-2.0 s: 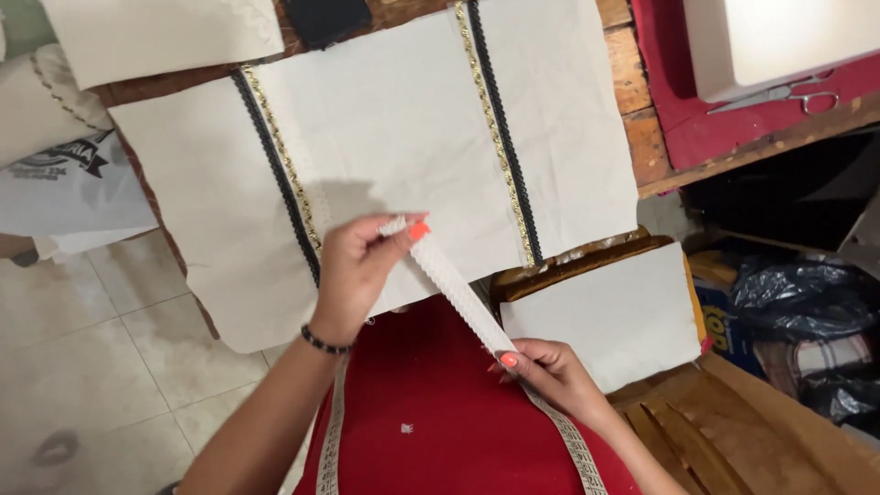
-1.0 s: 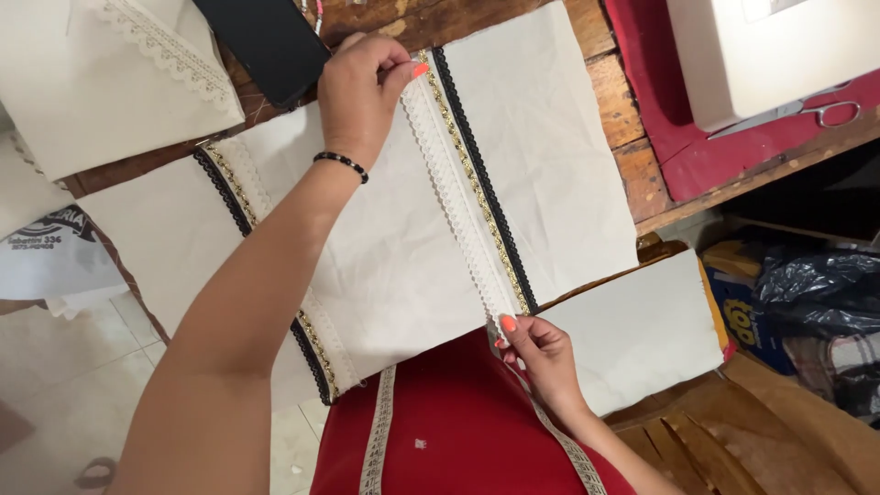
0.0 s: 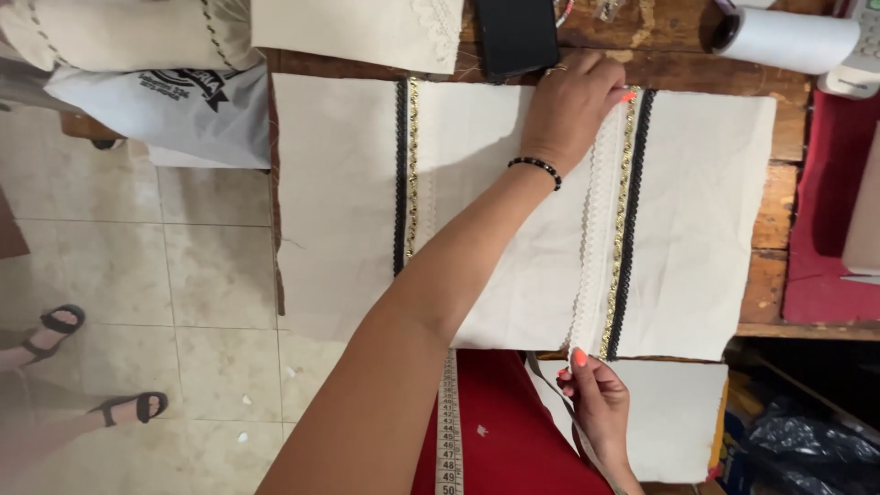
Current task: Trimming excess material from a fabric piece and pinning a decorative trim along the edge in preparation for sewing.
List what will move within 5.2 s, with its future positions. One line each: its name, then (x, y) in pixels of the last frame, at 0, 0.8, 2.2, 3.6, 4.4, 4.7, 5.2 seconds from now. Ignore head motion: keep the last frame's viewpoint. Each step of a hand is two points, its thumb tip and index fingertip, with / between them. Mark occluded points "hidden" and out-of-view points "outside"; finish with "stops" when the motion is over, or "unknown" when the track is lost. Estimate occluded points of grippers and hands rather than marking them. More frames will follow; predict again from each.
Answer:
white lace trim strip: (597, 227) (596, 245) (596, 225) (602, 221) (599, 222) (599, 224) (597, 213)
left hand: (632, 92)/(606, 94) (628, 223)/(652, 165) (601, 190)/(614, 119) (618, 183)/(617, 109) (608, 182)/(610, 99) (606, 177)/(612, 98) (608, 174)/(606, 91)
right hand: (580, 356)/(570, 368) (577, 374)/(570, 395) (638, 133)/(648, 103) (635, 125)/(640, 111) (630, 123)/(634, 99) stops

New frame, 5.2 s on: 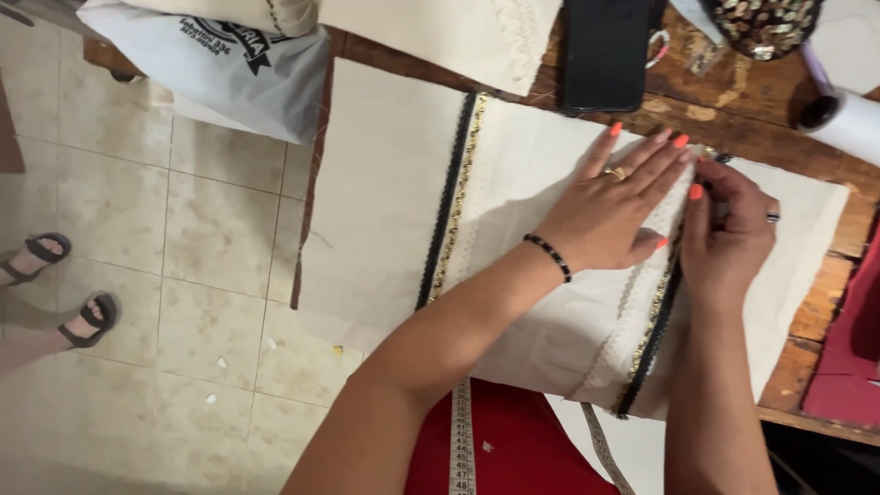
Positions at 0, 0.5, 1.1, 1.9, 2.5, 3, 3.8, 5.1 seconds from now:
white lace trim strip: (649, 275) (645, 279) (645, 278) (653, 280) (665, 275) (666, 275) (659, 284) (643, 295)
left hand: (668, 237)/(689, 154) (667, 237)/(685, 155) (652, 241)/(686, 153) (683, 143)/(688, 149) (681, 136)/(698, 143) (673, 134)/(694, 142) (670, 239)/(706, 192) (677, 248)/(710, 196)
right hand: (703, 187)/(711, 167) (701, 189)/(708, 167) (726, 248)/(731, 238) (676, 259)/(685, 235) (664, 270)/(666, 242) (660, 277)/(657, 248) (602, 417)/(600, 401) (592, 437)/(573, 431)

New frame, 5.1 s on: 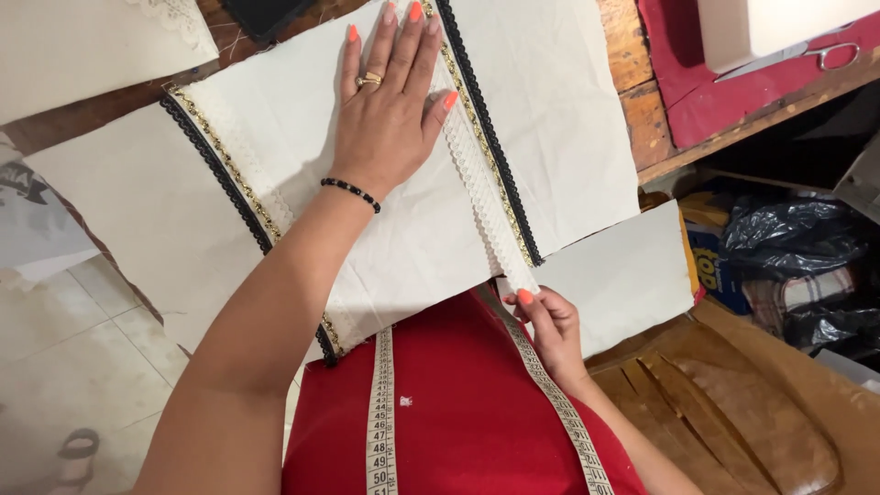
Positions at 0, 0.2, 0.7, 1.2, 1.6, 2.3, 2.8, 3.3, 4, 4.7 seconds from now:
white lace trim strip: (467, 151) (463, 145) (458, 126) (452, 133) (459, 133) (468, 143) (467, 151) stops
left hand: (453, 92)/(436, 24) (454, 92)/(437, 23) (489, 200)/(477, 137) (505, 221)/(479, 156) (514, 229)/(480, 160) (518, 245)/(482, 186) (515, 243)/(482, 189) (516, 244)/(483, 188) (521, 241)/(486, 186) (515, 238)/(490, 176)
right hand: (523, 294)/(508, 300) (510, 293)/(497, 302) (520, 278)/(510, 288) (516, 279)/(508, 283) (526, 278)/(521, 287) (533, 279)/(534, 279) (532, 267)/(526, 270) (532, 268)/(543, 289) (520, 272)/(525, 284) (529, 280)/(525, 283)

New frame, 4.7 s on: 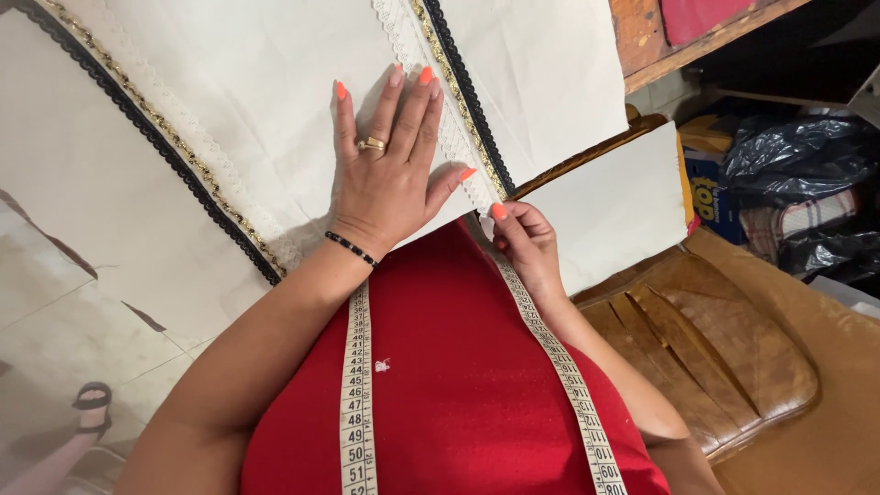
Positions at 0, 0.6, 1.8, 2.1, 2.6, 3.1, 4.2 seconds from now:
white lace trim strip: (414, 56) (403, 40) (407, 44) (407, 40) (411, 44) (411, 56) (416, 59)
left hand: (475, 161)/(440, 86) (457, 155)/(436, 109) (458, 153)/(445, 111) (465, 170)/(460, 151) (469, 167)/(466, 155) (475, 173)/(475, 162) (483, 182)/(485, 164)
right hand: (500, 212)/(496, 215) (467, 155)/(476, 107) (486, 169)/(465, 155) (509, 202)/(502, 183) (498, 220)/(497, 206) (489, 202)/(494, 207) (494, 207)/(497, 210)

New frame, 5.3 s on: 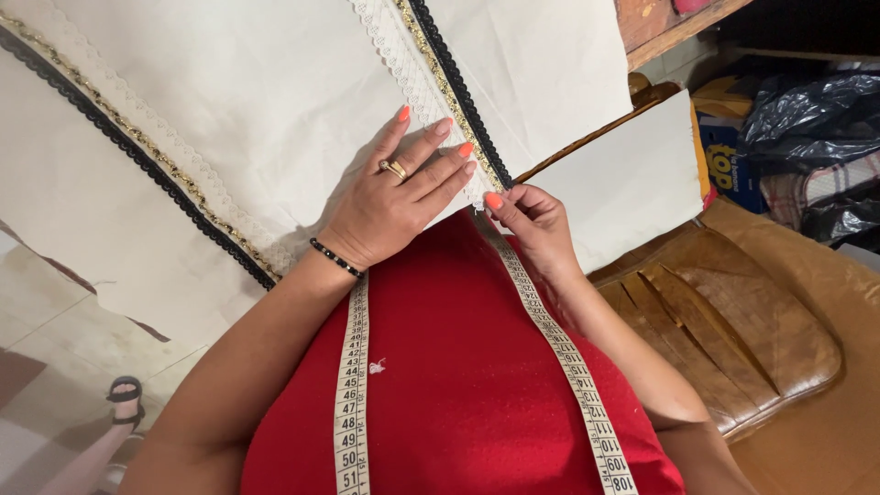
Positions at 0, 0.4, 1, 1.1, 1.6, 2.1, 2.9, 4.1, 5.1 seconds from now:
white lace trim strip: (400, 58) (396, 50) (379, 25) stops
left hand: (457, 177)/(474, 164) (459, 176)/(476, 162) (419, 127)/(405, 71) (416, 122)/(401, 68) (404, 89)/(375, 20) (375, 24)/outside outside outside outside
right hand: (484, 198)/(494, 207) (486, 205)/(492, 212) (428, 181)/(435, 74) (422, 174)/(427, 62) (412, 151)/(402, 15) (406, 133)/outside outside outside outside

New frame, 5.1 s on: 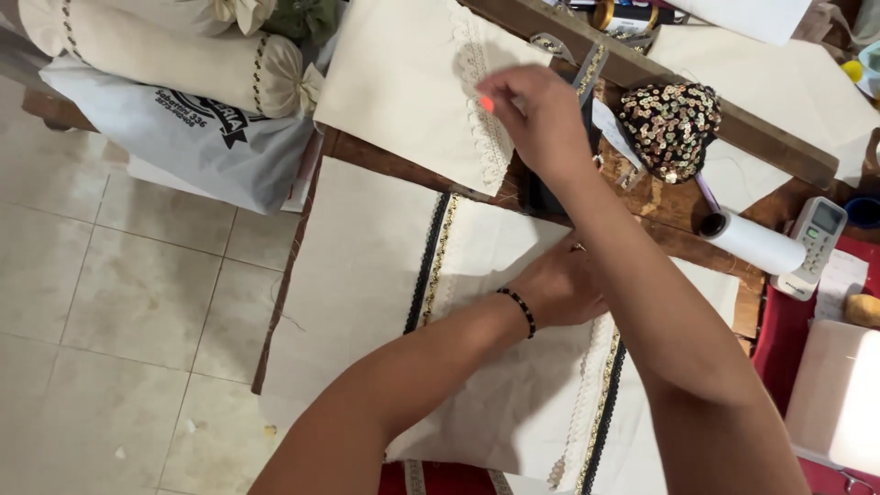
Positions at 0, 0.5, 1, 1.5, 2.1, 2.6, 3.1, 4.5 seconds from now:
small metal sewing pin: hidden hidden hidden (664, 294) (659, 283) (658, 279) (647, 274) (645, 269)
left hand: (615, 285)/(609, 288) (606, 277)/(586, 294) (631, 298)/(634, 242) (634, 299)/(640, 242) (625, 305)/(636, 270) (608, 320)/(643, 273) (601, 321)/(641, 276) (578, 336)/(627, 286)
right hand: (489, 95)/(480, 93) (455, 38)/(462, 43) unknown

